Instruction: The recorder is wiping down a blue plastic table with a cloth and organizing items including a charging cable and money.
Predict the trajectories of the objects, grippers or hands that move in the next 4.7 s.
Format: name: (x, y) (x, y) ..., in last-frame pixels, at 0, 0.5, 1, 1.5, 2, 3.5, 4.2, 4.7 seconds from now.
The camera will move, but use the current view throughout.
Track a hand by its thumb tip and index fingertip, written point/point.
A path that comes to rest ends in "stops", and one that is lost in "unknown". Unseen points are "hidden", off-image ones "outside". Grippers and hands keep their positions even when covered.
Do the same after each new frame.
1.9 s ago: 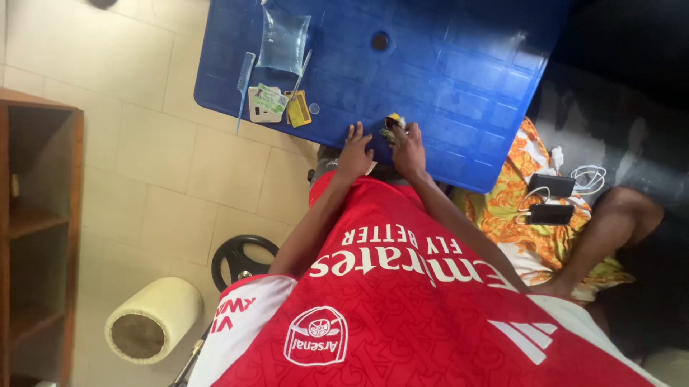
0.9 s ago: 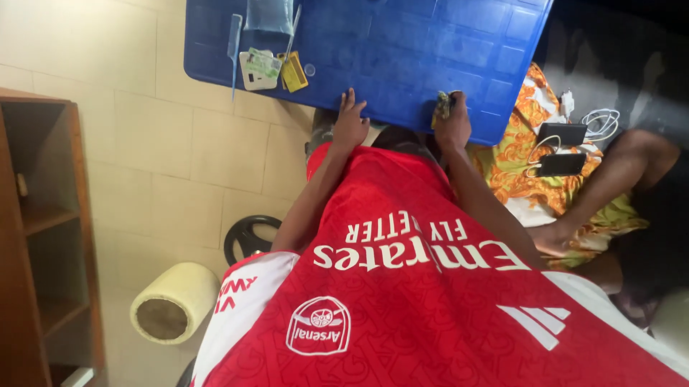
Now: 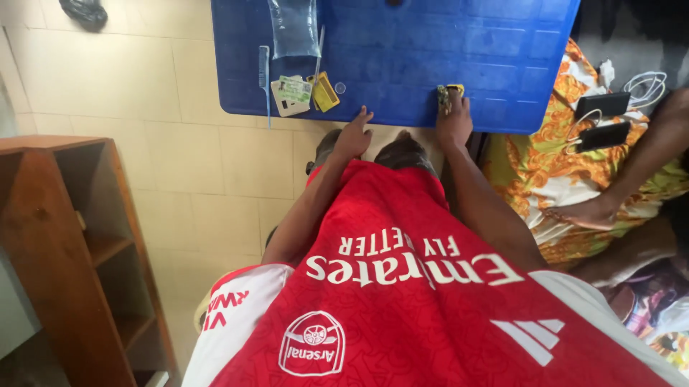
yellow and black patterned cloth: (449, 97) (384, 97) (385, 104) (474, 92) (423, 90) (461, 103) (497, 111) (505, 109)
left hand: (371, 131)/(371, 112) (368, 132)/(373, 104) (379, 111)/(378, 95) (399, 118)/(394, 96) (408, 127)/(404, 99) (438, 134)/(442, 109) (458, 145)/(463, 120) (482, 141)/(485, 112)
right hand: (440, 106)/(447, 85) (389, 112)/(390, 93) (376, 124)/(382, 102) (462, 100)/(474, 81) (423, 102)/(426, 81) (464, 117)/(462, 98) (488, 126)/(499, 107) (508, 118)/(503, 111)

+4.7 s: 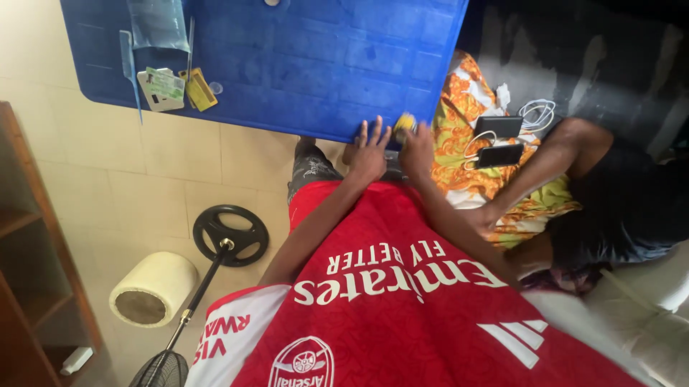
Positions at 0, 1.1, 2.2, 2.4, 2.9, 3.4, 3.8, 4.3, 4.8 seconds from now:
yellow and black patterned cloth: (406, 127) (430, 74) (408, 57) (397, 111) (406, 44) (410, 18) (373, 107) outside (369, 159)
left hand: (385, 157)/(389, 127) (392, 155)/(396, 132) (393, 154)/(394, 127) (389, 142)/(388, 123) (376, 145)/(371, 115) (370, 141)/(370, 115) (364, 131)/(357, 102) (360, 136)/(357, 105) (364, 134)/(362, 118)
right hand: (408, 137)/(404, 128) (439, 81)/(432, 71) (415, 77)/(413, 58) (404, 124)/(395, 110) (414, 63)/(408, 43) (418, 32)/(412, 11) (382, 121)/(375, 111) (405, 18)/outside (369, 171)/(360, 164)

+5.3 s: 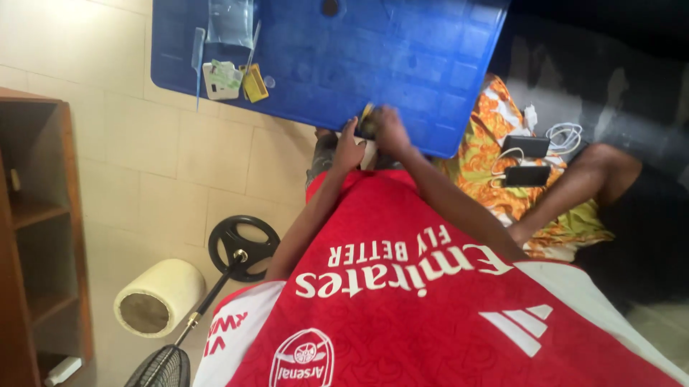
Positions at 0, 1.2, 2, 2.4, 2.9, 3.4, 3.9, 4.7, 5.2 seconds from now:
yellow and black patterned cloth: (368, 120) (353, 155) (356, 135) (359, 123) (374, 107) (345, 102) (323, 91) (349, 77) (356, 73)
left hand: (365, 140)/(355, 116) (347, 160)/(344, 136) (335, 141)/(338, 123) (328, 109)/(349, 122) (331, 99)/(365, 98) (333, 114)/(341, 85) (300, 96)/(311, 76) (323, 89)/(323, 49) (350, 68)/(368, 66)
right hand: (380, 130)/(374, 113) (355, 170)/(357, 150) (372, 136)/(371, 132) (379, 119)/(392, 94) (396, 109)/(399, 97) (360, 95)/(361, 86) (358, 81)/(356, 83) (385, 63)/(376, 64) (422, 66)/(422, 64)

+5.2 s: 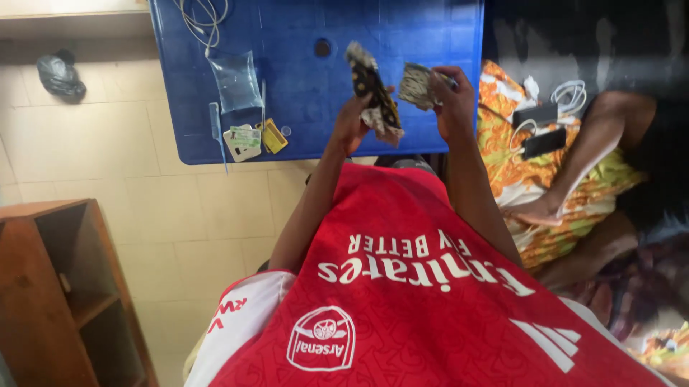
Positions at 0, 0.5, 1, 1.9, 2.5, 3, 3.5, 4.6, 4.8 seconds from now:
yellow and black patterned cloth: (375, 95) (389, 95) (367, 98) (374, 93) (384, 103) (387, 131) (374, 106) (376, 91) (373, 77)
left hand: (369, 92)/(383, 85) (373, 97)/(384, 97) (351, 110)/(352, 103) (377, 110)/(361, 82) (374, 114)/(377, 87) (380, 139)/(372, 125) (370, 133)/(373, 109) (370, 115)/(367, 92) (364, 99)/(364, 76)
right hand: (433, 74)/(431, 71) (425, 87)/(401, 91) (397, 83)/(394, 80) (391, 81)/(389, 72) (402, 83)/(389, 83) (394, 132)/(392, 115) (387, 118)/(379, 98) (382, 115)/(371, 90) (373, 100)/(367, 75)

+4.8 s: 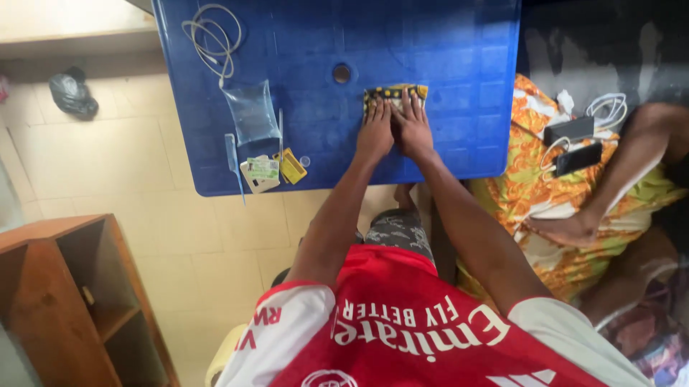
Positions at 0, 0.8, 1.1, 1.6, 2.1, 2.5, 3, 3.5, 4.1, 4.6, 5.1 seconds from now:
yellow and black patterned cloth: (395, 102) (395, 94) (402, 141) (380, 87) (383, 170) (365, 104) (367, 180) (360, 106) (375, 145) (374, 114) (401, 112)
left hand: (386, 124)/(385, 100) (391, 121)/(386, 95) (398, 166)/(393, 142) (376, 118)/(372, 94) (382, 198)/(374, 173) (359, 133)/(355, 110) (364, 209)/(358, 185) (360, 130)/(353, 108) (369, 176)/(366, 150) (375, 170)/(356, 151) (387, 166)/(355, 152)
right hand: (396, 127)/(389, 101) (401, 116)/(389, 93) (407, 168)/(397, 141) (387, 110)/(376, 92) (385, 191)/(377, 167) (370, 125)/(357, 103) (368, 204)/(360, 180) (361, 124)/(352, 104) (378, 166)/(369, 144) (372, 126)/(369, 118) (391, 121)/(396, 95)

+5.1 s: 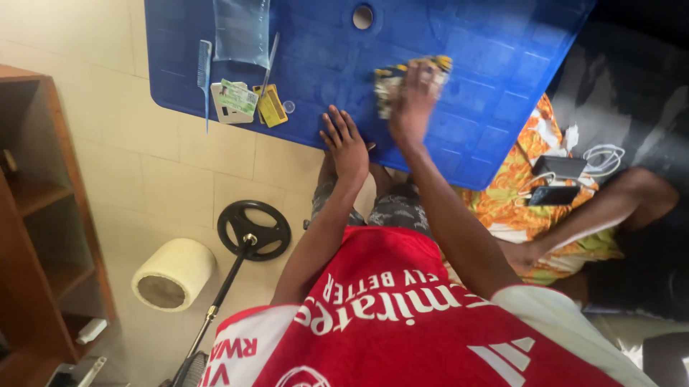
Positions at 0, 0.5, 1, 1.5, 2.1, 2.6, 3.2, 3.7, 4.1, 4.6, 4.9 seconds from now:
yellow and black patterned cloth: (411, 83) (461, 93) (450, 132) (388, 141) (410, 138) (408, 119) (413, 88) (407, 105) (468, 80) (401, 61) (467, 112)
left hand: (372, 141)/(342, 111) (379, 143)/(346, 110) (355, 140)/(352, 109) (373, 144)/(361, 119) (389, 153)/(377, 126) (392, 146)/(377, 123) (393, 144)/(391, 127) (403, 124)/(379, 110) (411, 134)/(399, 123) (413, 119)/(392, 100) (409, 123)/(394, 106)
right hand: (396, 89)/(414, 60) (439, 96)/(458, 72) (438, 149)/(442, 128) (375, 169)/(371, 148) (402, 162)/(399, 140) (399, 140)/(395, 112) (410, 105)/(409, 76) (389, 128)/(390, 103) (460, 94)/(471, 59) (402, 72)/(393, 43) (453, 121)/(472, 91)

